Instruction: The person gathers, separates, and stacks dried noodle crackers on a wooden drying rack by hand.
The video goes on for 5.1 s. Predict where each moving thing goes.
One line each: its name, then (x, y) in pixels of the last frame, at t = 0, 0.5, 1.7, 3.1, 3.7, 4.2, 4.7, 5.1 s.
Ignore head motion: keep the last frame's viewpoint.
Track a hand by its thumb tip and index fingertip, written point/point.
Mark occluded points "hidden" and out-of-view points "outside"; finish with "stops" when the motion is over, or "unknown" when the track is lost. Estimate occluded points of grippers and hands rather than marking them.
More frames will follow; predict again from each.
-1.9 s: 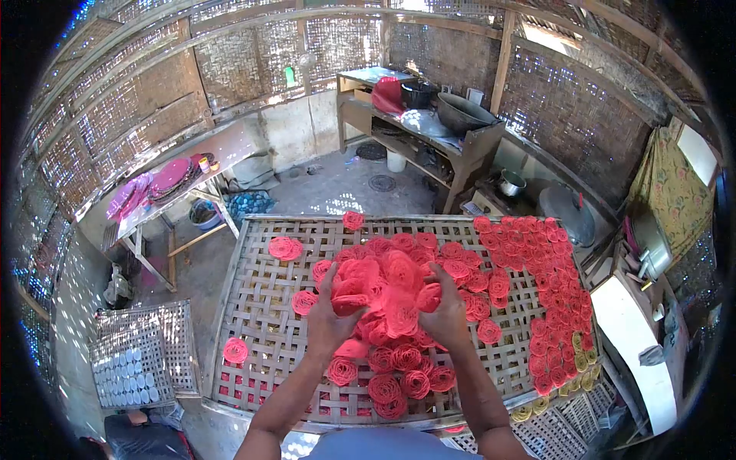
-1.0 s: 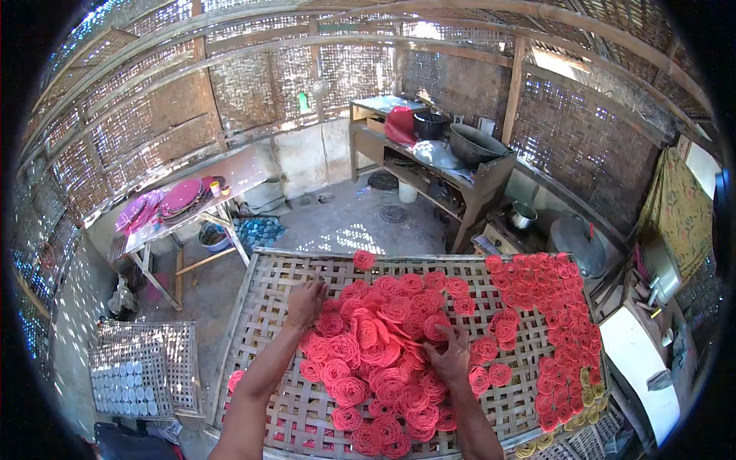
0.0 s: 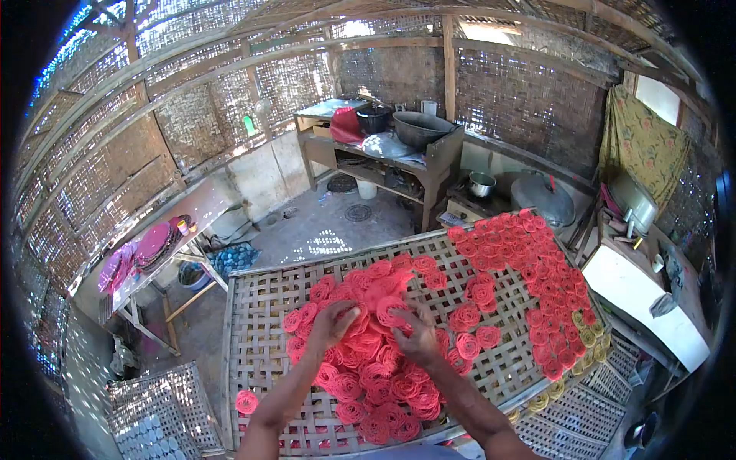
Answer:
heap of red noodle crackers: (368, 339) (377, 352) (427, 343) (495, 323) stops
yellow spiral noodle cracker: (588, 336) (588, 336) (588, 336) (582, 337) (558, 318) (529, 333) (515, 373) (515, 373)
yellow spiral noodle cracker: (580, 320) (580, 320) (580, 320) (580, 320) (559, 307) (548, 321) stops
left hand: (361, 317)/(355, 304) (374, 386)/(352, 349) (434, 393)/(404, 355) (441, 388)/(405, 355) (439, 385)/(416, 356) (494, 351)/(488, 334) (523, 368)/(523, 332) (536, 365)/(550, 340)
right hand: (396, 329)/(394, 310) (391, 417)/(396, 375) (439, 306)/(451, 282) (592, 317)/(602, 313) (557, 309)/(553, 301) (527, 333)/(524, 320) (545, 378)/(560, 335) (546, 376)/(554, 354)

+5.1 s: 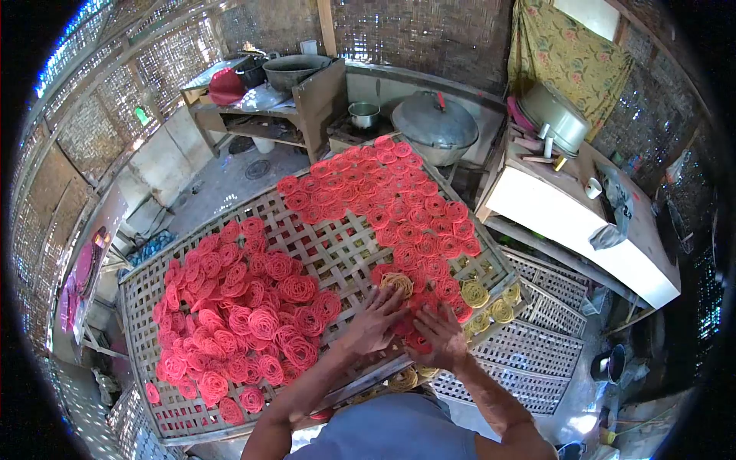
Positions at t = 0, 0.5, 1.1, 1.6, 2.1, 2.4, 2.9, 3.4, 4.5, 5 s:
yellow spiral noodle cracker: (397, 285) hidden hidden (300, 290) (297, 292) (304, 292) (312, 289) (305, 291) hidden hidden
cluster of red noodle crackers: (408, 310) (346, 262) (297, 296) (288, 301) (278, 305) (263, 307) (265, 309) (267, 311) (301, 303) (326, 301)
left hand: (395, 336)/(409, 305) (339, 281)/(339, 268) (288, 307)/(285, 299) (305, 313)/(285, 300) (284, 317)/(267, 303) (272, 319)/(256, 308) (290, 322)/(275, 314) (269, 320)/(269, 312) (296, 321)/(309, 312) (292, 321)/(278, 307)
right hand: (407, 351)/(417, 323) (392, 312)/(419, 271) (336, 285)/(336, 278) (328, 288)/(331, 287) (322, 301)/(323, 293) (328, 279)/(329, 273) (312, 291)/(312, 287) (306, 299)/(314, 281) (319, 293)/(308, 288) (360, 315)/(379, 279)

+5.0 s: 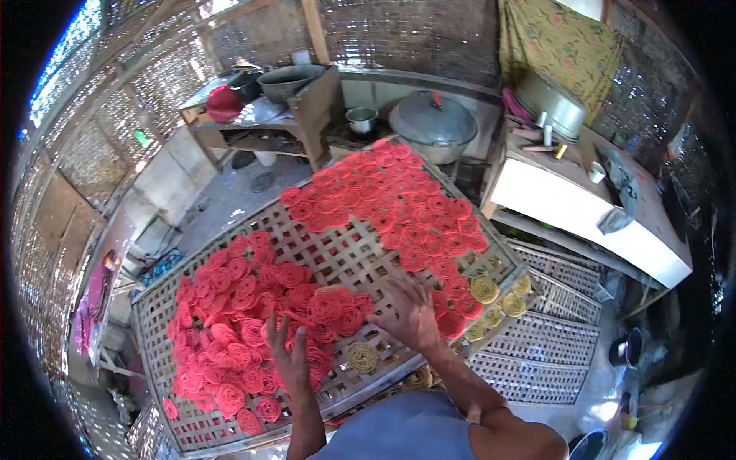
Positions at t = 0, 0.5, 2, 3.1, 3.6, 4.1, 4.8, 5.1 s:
small cluster of red and yellow noodle crackers: (460, 304) (456, 304) (345, 300) (320, 315) (313, 305) (341, 309) stops
cluster of red noodle crackers: (443, 239) (443, 239) (443, 239) (443, 239) (443, 239) (441, 231) (441, 237) (414, 247)
left hand: (302, 329)/(288, 317) (336, 325)/(318, 303) (325, 314)/(328, 311) (298, 303)/(294, 288) (300, 308)/(279, 290) (334, 327)/(313, 302) (334, 326)/(313, 303) (333, 322)/(303, 298)
right hand: (370, 319)/(386, 282) (437, 333)/(453, 293) (350, 294)/(345, 291) (321, 323)/(315, 319) (324, 323)/(331, 297) (451, 224)/(474, 206) (452, 218)/(461, 215) (424, 219)/(425, 214)

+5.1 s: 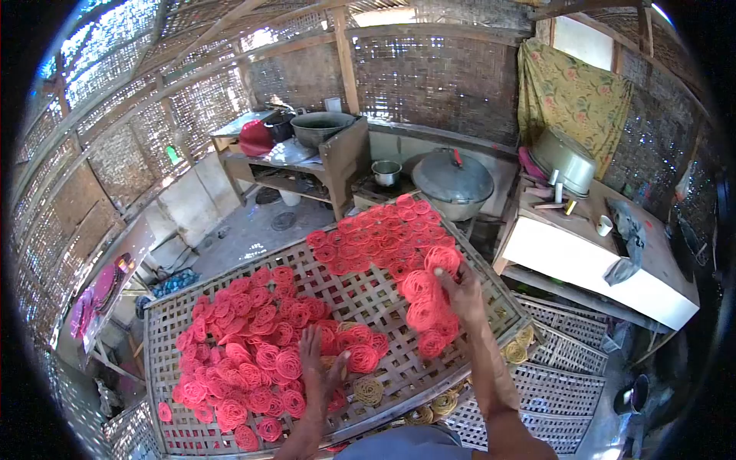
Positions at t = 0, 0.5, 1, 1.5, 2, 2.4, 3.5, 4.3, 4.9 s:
cluster of red noodle crackers: (428, 293) (345, 338) (331, 342) (328, 349) (329, 347) (332, 352) (328, 353) (332, 358) (360, 343)
left hand: (347, 355)/(322, 331) (345, 342)/(350, 337) (319, 346)/(319, 342) (323, 347)/(316, 337) (329, 345)/(324, 336) (329, 349)/(321, 341) (319, 354)/(311, 350) (318, 360)/(318, 353) (334, 363)/(323, 347)
right hand: (439, 270)/(440, 266) (363, 322)/(364, 319) (352, 322)/(351, 320) (353, 330)/(345, 332) (349, 323)/(346, 326) (359, 327)/(356, 332) (349, 317)/(357, 316) (351, 341)/(355, 331) (429, 334)/(449, 313)

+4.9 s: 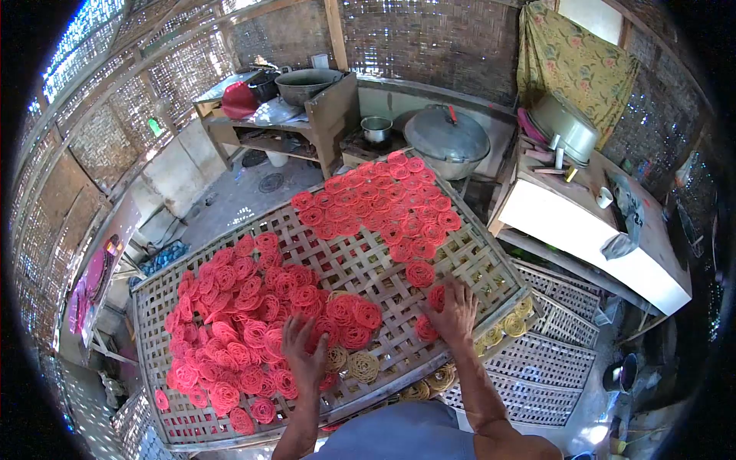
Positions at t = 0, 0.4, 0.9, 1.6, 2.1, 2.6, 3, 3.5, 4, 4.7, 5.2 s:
cluster of red noodle crackers: (320, 215) (320, 215) (320, 215) (320, 215) (320, 214) (324, 216) (325, 223) (287, 273) (298, 311) (302, 330) (291, 326)
left hand: (324, 338)/(312, 321) (333, 340)/(323, 327) (334, 342)/(326, 329) (334, 339)/(324, 327) (334, 337)/(324, 325) (330, 335)/(319, 323) (334, 335)/(323, 323) (316, 305)/(276, 280) (285, 333)/(279, 320) (282, 334)/(275, 322) (286, 330)/(283, 315)
right hand: (424, 304)/(445, 282) (419, 306)/(437, 293) (405, 280)/(417, 260) (298, 229)/(300, 199) (296, 214)/(298, 195) (290, 202)/(300, 187) (280, 207)/(301, 202) (248, 217)/(281, 230) (304, 233)/(307, 259) (289, 287)/(292, 291) (282, 299)/(285, 301)

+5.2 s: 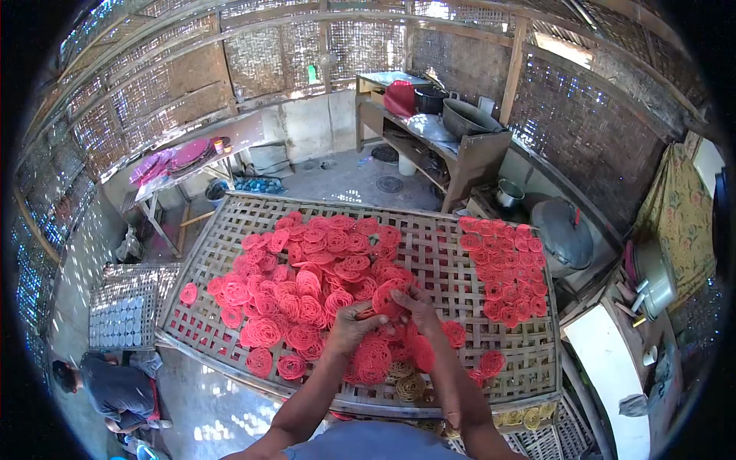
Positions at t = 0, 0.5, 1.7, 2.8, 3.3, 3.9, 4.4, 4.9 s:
left hand: (385, 318)/(389, 304) (348, 290)/(346, 279) (349, 296)/(336, 274) (368, 315)/(375, 320) (376, 322)/(367, 284) (381, 333)/(372, 298) stops
right hand: (395, 290)/(393, 294) (385, 304)/(392, 295) (405, 294)/(396, 305) (396, 305)/(394, 299) (397, 304)/(403, 292) (490, 325)/(525, 295) (498, 328)/(523, 296) (503, 327)/(517, 300)

